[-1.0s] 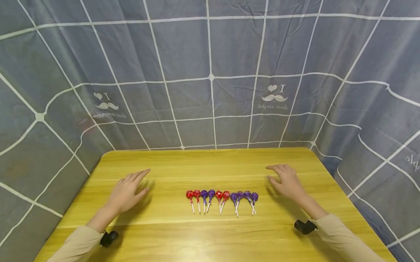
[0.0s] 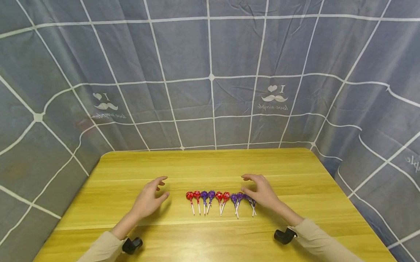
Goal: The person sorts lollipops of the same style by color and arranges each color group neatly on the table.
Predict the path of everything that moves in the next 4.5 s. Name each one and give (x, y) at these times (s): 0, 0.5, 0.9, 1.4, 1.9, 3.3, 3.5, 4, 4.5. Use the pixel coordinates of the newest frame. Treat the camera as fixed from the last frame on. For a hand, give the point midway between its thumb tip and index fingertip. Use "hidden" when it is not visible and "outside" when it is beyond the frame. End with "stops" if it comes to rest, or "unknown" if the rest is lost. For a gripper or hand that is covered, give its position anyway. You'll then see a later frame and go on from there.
red lollipop: (190, 199) (190, 199) (190, 199) (190, 199) (191, 199) (191, 199) (190, 198) (186, 198) (183, 186)
red lollipop: (226, 199) (226, 199) (226, 199) (226, 199) (226, 199) (226, 199) (226, 199) (228, 195) (226, 184)
left hand: (166, 185) (176, 188) (183, 189) (187, 192) (188, 194) (189, 196) (188, 196) (184, 194) (180, 184)
right hand: (239, 183) (231, 190) (226, 193) (224, 196) (223, 197) (223, 197) (222, 197) (226, 194) (224, 182)

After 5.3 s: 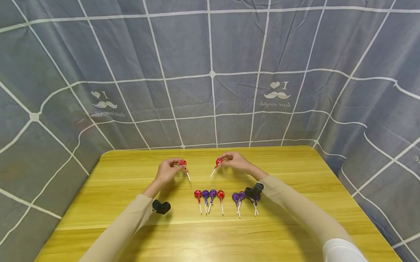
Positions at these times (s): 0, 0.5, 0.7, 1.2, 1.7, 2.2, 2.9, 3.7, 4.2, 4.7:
red lollipop: (185, 167) (189, 158) (193, 154) (195, 152) (199, 151) stops
red lollipop: (217, 165) (212, 156) (211, 153) (207, 151) (206, 151) stops
left hand: (182, 164) (186, 155) (189, 151) (192, 149) (197, 149) (197, 149) (196, 150) (194, 149) (191, 148) (191, 156)
right hand: (217, 162) (210, 153) (209, 150) (205, 148) (204, 149) (202, 150) (202, 150) (204, 149) (211, 147) (217, 154)

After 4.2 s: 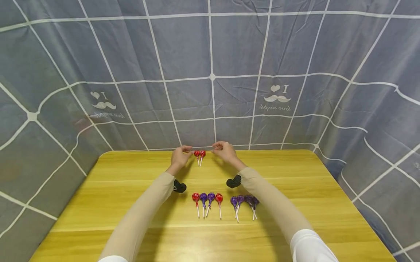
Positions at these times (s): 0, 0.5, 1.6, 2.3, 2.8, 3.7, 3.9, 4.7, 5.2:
left hand: (190, 151) (190, 158) (198, 185) (202, 194) stops
right hand: (210, 149) (216, 156) (240, 182) (253, 194) (254, 199) stops

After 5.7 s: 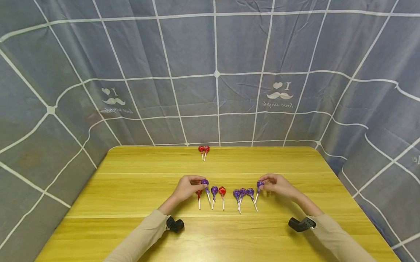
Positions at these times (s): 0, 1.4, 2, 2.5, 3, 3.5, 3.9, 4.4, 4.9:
purple lollipop: (206, 186) (199, 165) stops
purple lollipop: (259, 188) (216, 164) (209, 164) stops
left hand: (204, 183) (197, 162) (199, 162) (198, 163) (198, 163) (198, 163) (198, 163) (196, 162) (193, 162)
right hand: (258, 185) (215, 161) (207, 162) (204, 165) (203, 163) (203, 164) (204, 164) (205, 163) (212, 162)

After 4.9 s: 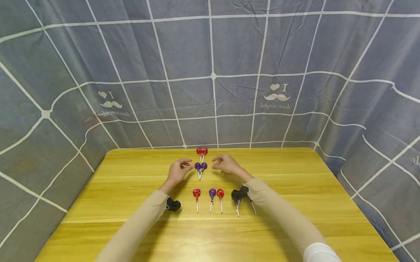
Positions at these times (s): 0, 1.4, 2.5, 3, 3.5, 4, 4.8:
red lollipop: (197, 196) (197, 196) (198, 195) (197, 195) (197, 195) (197, 194) (195, 170)
red lollipop: (220, 196) (220, 196) (220, 195) (220, 195) (219, 195) (220, 194) (230, 175)
left hand: (190, 164) (192, 190) (196, 193) (196, 193) (196, 194) (195, 194) (193, 168)
right hand: (210, 164) (221, 188) (217, 193) (217, 193) (217, 193) (218, 193) (229, 172)

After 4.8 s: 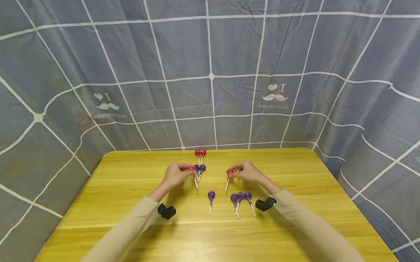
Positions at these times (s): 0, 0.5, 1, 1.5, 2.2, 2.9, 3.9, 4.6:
red lollipop: (194, 172) (205, 157) (210, 154) (214, 153) stops
red lollipop: (229, 176) (224, 160) (221, 154) stops
left hand: (191, 170) (203, 155) (208, 151) (213, 152) (214, 152) (214, 152) (213, 151) (212, 173)
right hand: (227, 174) (223, 159) (219, 153) (219, 151) (218, 153) (219, 153) (227, 153) (241, 168)

